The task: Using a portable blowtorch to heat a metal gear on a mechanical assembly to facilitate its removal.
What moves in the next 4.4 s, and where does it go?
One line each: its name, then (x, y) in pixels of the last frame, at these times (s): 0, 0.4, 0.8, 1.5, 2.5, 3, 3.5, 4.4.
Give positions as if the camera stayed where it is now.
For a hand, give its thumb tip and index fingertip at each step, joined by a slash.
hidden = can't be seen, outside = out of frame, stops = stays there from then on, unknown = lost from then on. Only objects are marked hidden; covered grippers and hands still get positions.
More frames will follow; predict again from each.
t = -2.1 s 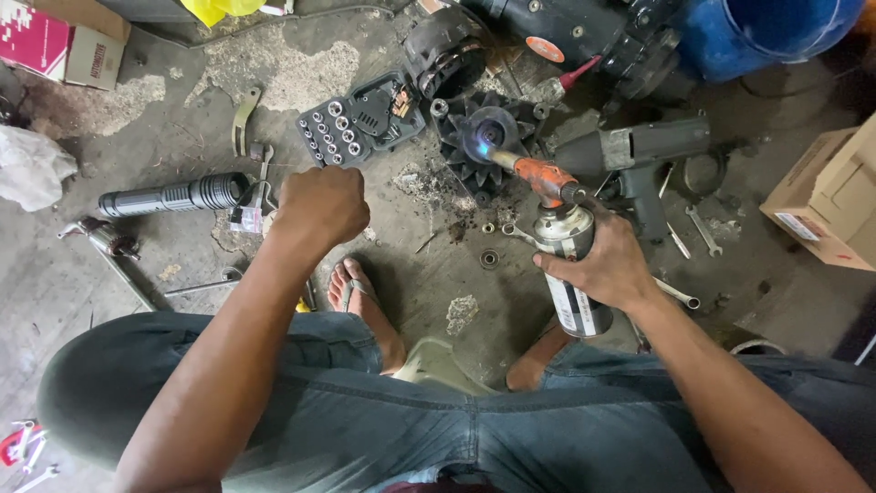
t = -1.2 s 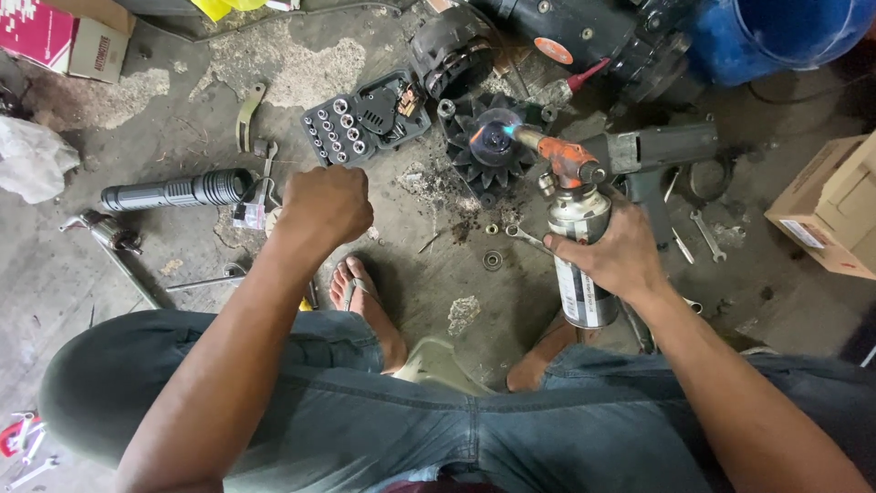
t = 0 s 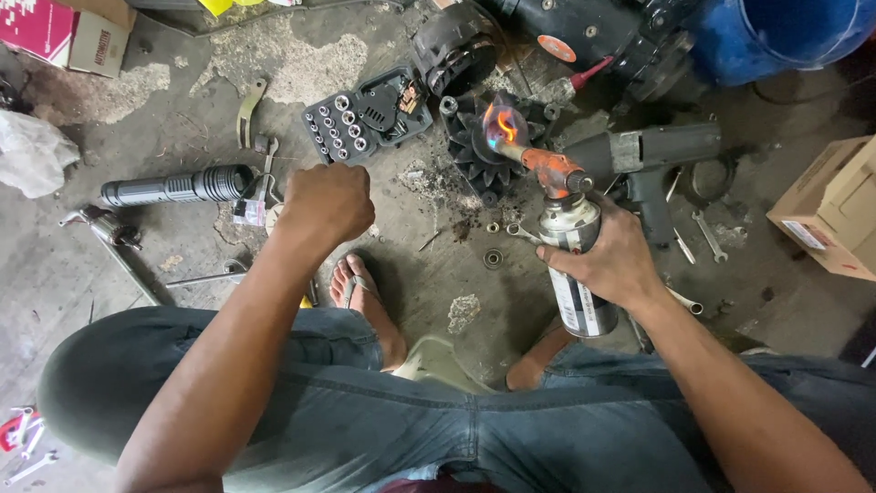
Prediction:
right hand: (533, 254)/(559, 216) (537, 254)/(565, 218) (546, 248)/(572, 227) (547, 239)/(575, 225) (541, 245)/(563, 214) (542, 252)/(561, 222) (544, 258)/(567, 225) (546, 251)/(574, 222)

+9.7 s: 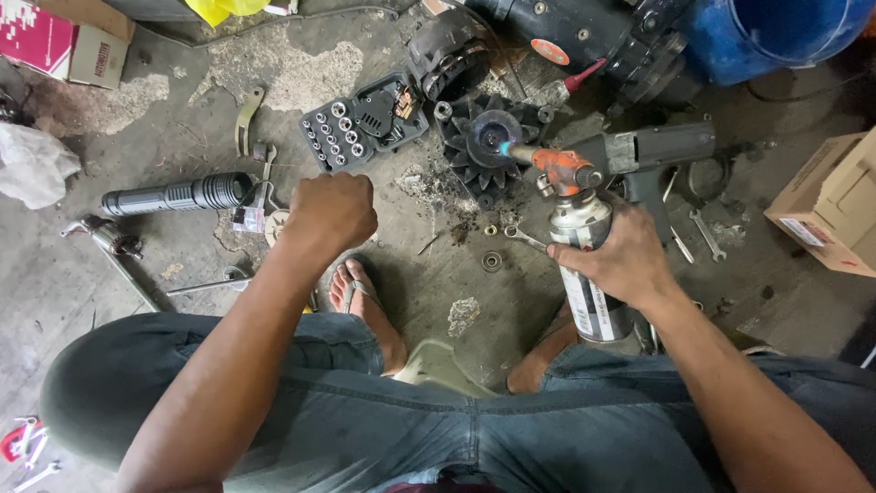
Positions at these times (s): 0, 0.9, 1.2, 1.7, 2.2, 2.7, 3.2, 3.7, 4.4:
blowtorch with orange head and gas canister: (582, 237) (573, 239) (580, 233) (580, 232) (578, 229) (574, 229) (561, 236) stops
left hand: (364, 212)/(351, 208) (362, 213)/(350, 210) (364, 214)/(350, 211) (364, 219)/(350, 215) (438, 292)/(427, 285) (599, 308)/(567, 262) (587, 307)/(568, 285) (586, 307)/(550, 257) (586, 315)/(551, 259)
right hand: (548, 255)/(573, 230) (539, 255)/(563, 225) (543, 249)/(568, 223) (543, 240)/(569, 228) (537, 244)/(567, 218) (538, 238)/(566, 212) (565, 213)/(599, 184) (583, 209)/(603, 194) (587, 207)/(610, 199)

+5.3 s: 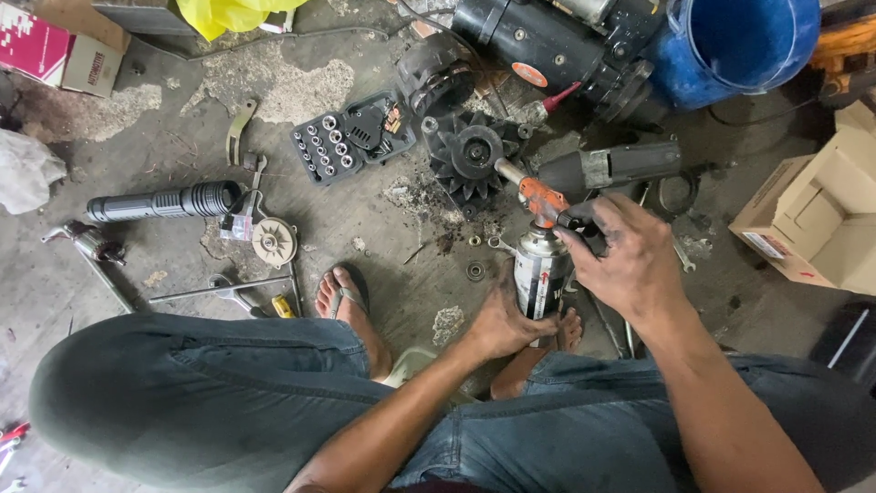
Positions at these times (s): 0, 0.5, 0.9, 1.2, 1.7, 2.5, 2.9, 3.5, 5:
left hand: (561, 321)/(529, 273) (574, 334)/(546, 288) (562, 353)/(555, 303) (565, 335)/(540, 284) (569, 335)/(533, 270) (544, 342)/(543, 290) (561, 338)/(537, 271) (555, 339)/(544, 281) (562, 315)/(531, 273)
right hand: (564, 233)/(579, 219) (528, 244)/(557, 236) (525, 242)/(538, 229) (538, 228)/(579, 214) (544, 227)/(579, 195) (515, 242)/(534, 230) (533, 230)/(582, 216) (550, 224)/(583, 225) (538, 229)/(567, 222)

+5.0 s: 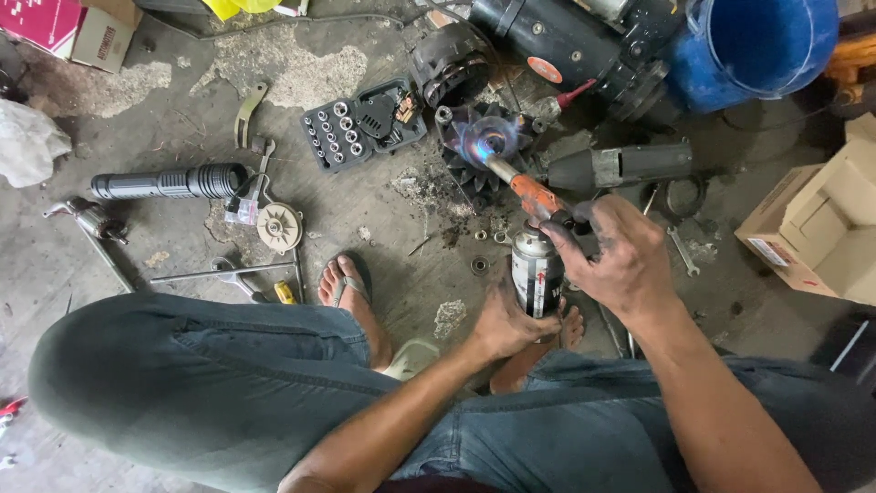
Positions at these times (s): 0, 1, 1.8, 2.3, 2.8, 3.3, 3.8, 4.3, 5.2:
left hand: (570, 313)/(540, 269) (570, 319)/(541, 269) (565, 314)/(541, 267) (581, 327)/(557, 295) (581, 337)/(567, 305) (577, 329)/(552, 279) (568, 317)/(541, 274) (572, 319)/(540, 271) (566, 316)/(537, 268)

